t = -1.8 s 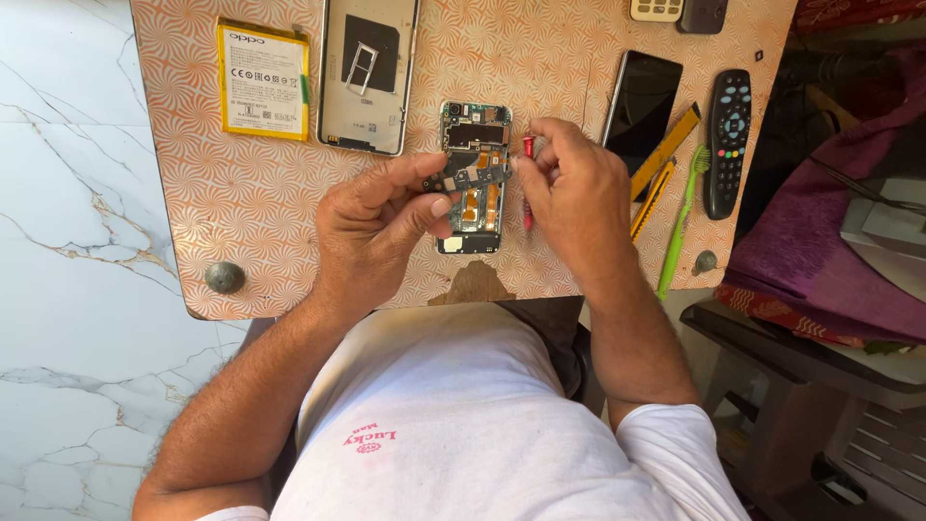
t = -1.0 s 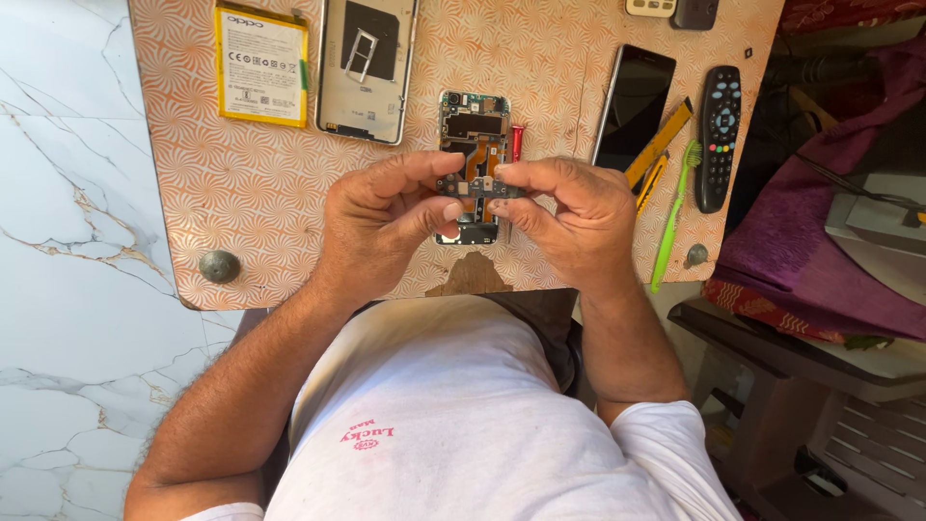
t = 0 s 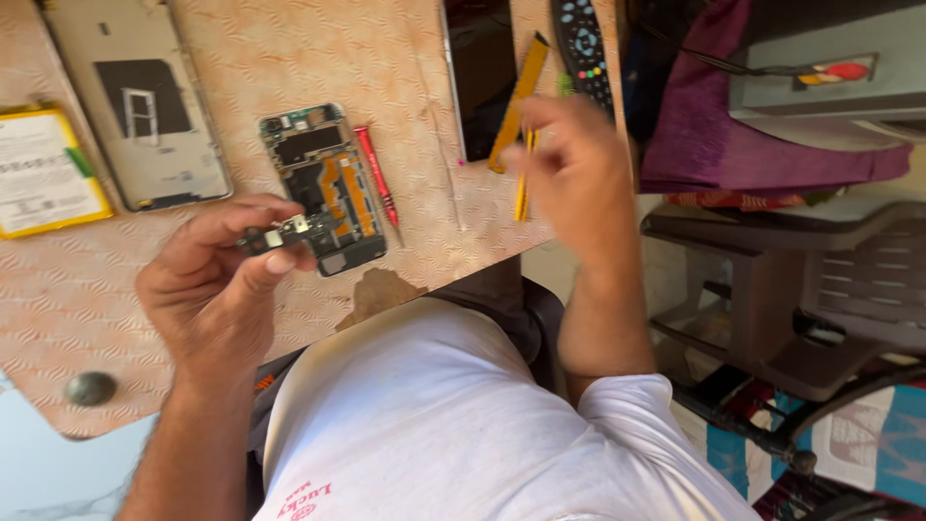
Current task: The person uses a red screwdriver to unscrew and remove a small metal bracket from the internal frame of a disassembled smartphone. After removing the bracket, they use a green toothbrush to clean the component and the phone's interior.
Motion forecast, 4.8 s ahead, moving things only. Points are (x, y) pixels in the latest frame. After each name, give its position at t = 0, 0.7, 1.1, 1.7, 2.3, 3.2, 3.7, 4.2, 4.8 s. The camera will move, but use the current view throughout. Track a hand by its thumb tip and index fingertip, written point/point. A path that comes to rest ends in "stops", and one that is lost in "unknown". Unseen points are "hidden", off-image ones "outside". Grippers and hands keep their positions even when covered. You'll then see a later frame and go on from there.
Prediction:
small black circuit board bracket: (285, 232) (282, 231) (249, 228) (256, 230) (258, 176) (259, 169) (252, 151) (235, 121) (212, 127)
green toothbrush: (524, 176) (507, 171) (357, 222) (370, 224) (346, 166) (312, 193) (334, 138) (305, 126) (360, 86)
left hand: (285, 257)/(269, 227) (275, 253)/(261, 216) (262, 251)/(242, 212) (263, 249)/(245, 208) (257, 198)/(244, 147) (259, 191)/(248, 153) (250, 181)/(227, 134) (233, 159)/(211, 111) (220, 154)/(191, 106)
right hand: (510, 154)/(524, 113) (513, 182)/(519, 167) (388, 224)/(370, 214) (392, 225)/(383, 216) (356, 153)/(339, 161) (335, 164)/(323, 171) (343, 140)/(333, 150) (334, 115)/(317, 117) (379, 91)/(372, 91)

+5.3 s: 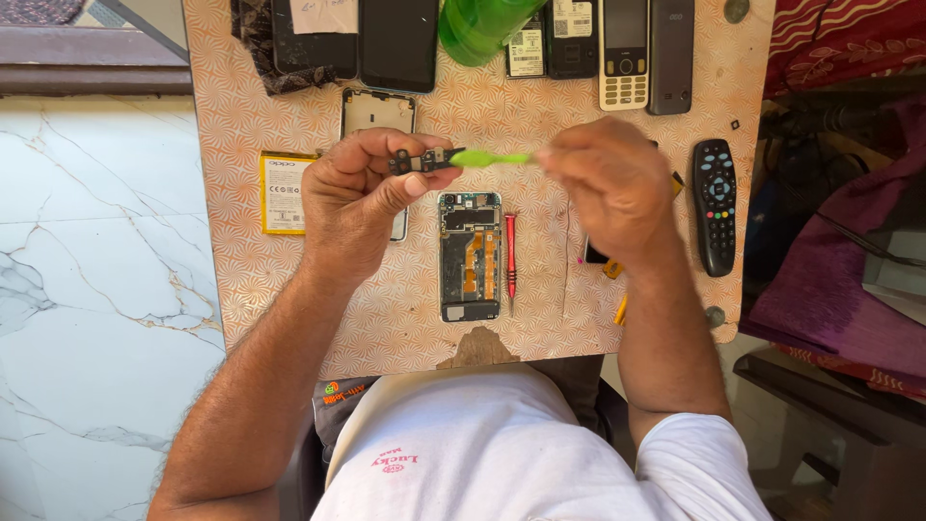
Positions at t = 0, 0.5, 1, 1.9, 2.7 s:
small black circuit board bracket: (425, 161) (409, 146) (398, 137) (402, 149) (416, 157)
green toothbrush: (530, 158) (544, 144) (511, 119) stops
green spray bottle: (482, 28) (482, 28) (482, 28) (519, 259) (537, 228)
left hand: (420, 184)/(416, 151) (401, 171)/(390, 138) (395, 158)/(385, 126) (390, 169)/(385, 130) (404, 179)/(402, 138)
right hand: (550, 160)/(544, 162) (555, 159)/(555, 139) (515, 71)/outside (563, 299)/(511, 142) (485, 244)/(499, 151)

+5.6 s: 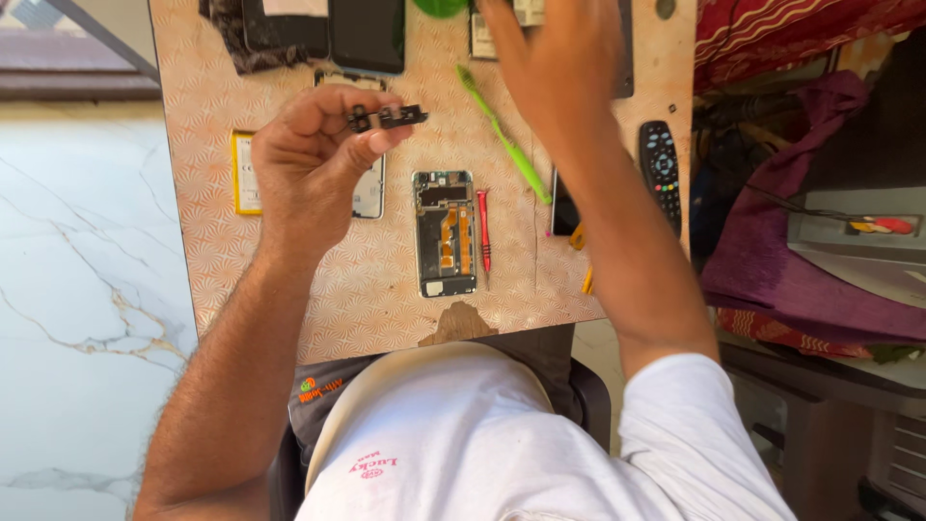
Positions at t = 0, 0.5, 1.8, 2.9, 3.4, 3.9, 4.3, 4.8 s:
small black circuit board bracket: (386, 117) (399, 134) (408, 132) (409, 150) (400, 141) (395, 157) (389, 164) (429, 174)
green toothbrush: (505, 136) (531, 115) (454, 170) (477, 169) (466, 166) (501, 174) (490, 180) (454, 200)
left hand: (387, 138)/(377, 105) (393, 155)/(386, 118) (403, 154)/(397, 117) (405, 169)/(401, 137) (398, 165)/(387, 134) (387, 178)/(374, 142) (383, 188)/(370, 151) (410, 189)/(405, 163)

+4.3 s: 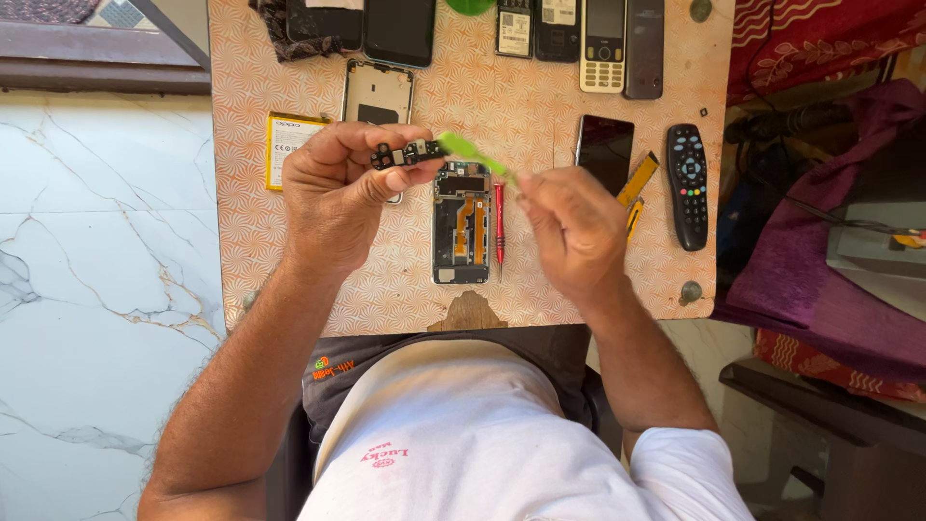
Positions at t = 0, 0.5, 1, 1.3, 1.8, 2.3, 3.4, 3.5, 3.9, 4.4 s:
small black circuit board bracket: (409, 153) (449, 166) (446, 166) (447, 165) (436, 158) (426, 156) (416, 155) (421, 156) (428, 159) (455, 176)
green toothbrush: (508, 174) (472, 192) (479, 176) (481, 183) (474, 185) (481, 186) (513, 179) (497, 182) (527, 156) (543, 125)
left hand: (403, 177)/(392, 141) (430, 180)/(426, 155) (436, 180)/(438, 147) (434, 181)/(435, 144) (423, 179)/(421, 147) (417, 176)/(410, 146) (407, 176)/(400, 142) (412, 177)/(406, 145) (417, 178)/(410, 146) (442, 195)/(442, 151)
right hand: (514, 197)/(511, 185) (487, 205)/(484, 186) (490, 199)/(482, 180) (497, 197)/(488, 181) (497, 200)/(483, 180) (504, 203)/(495, 183) (522, 199)/(516, 185) (515, 200)/(509, 184) (524, 183)/(525, 161) (485, 185)/(483, 190)

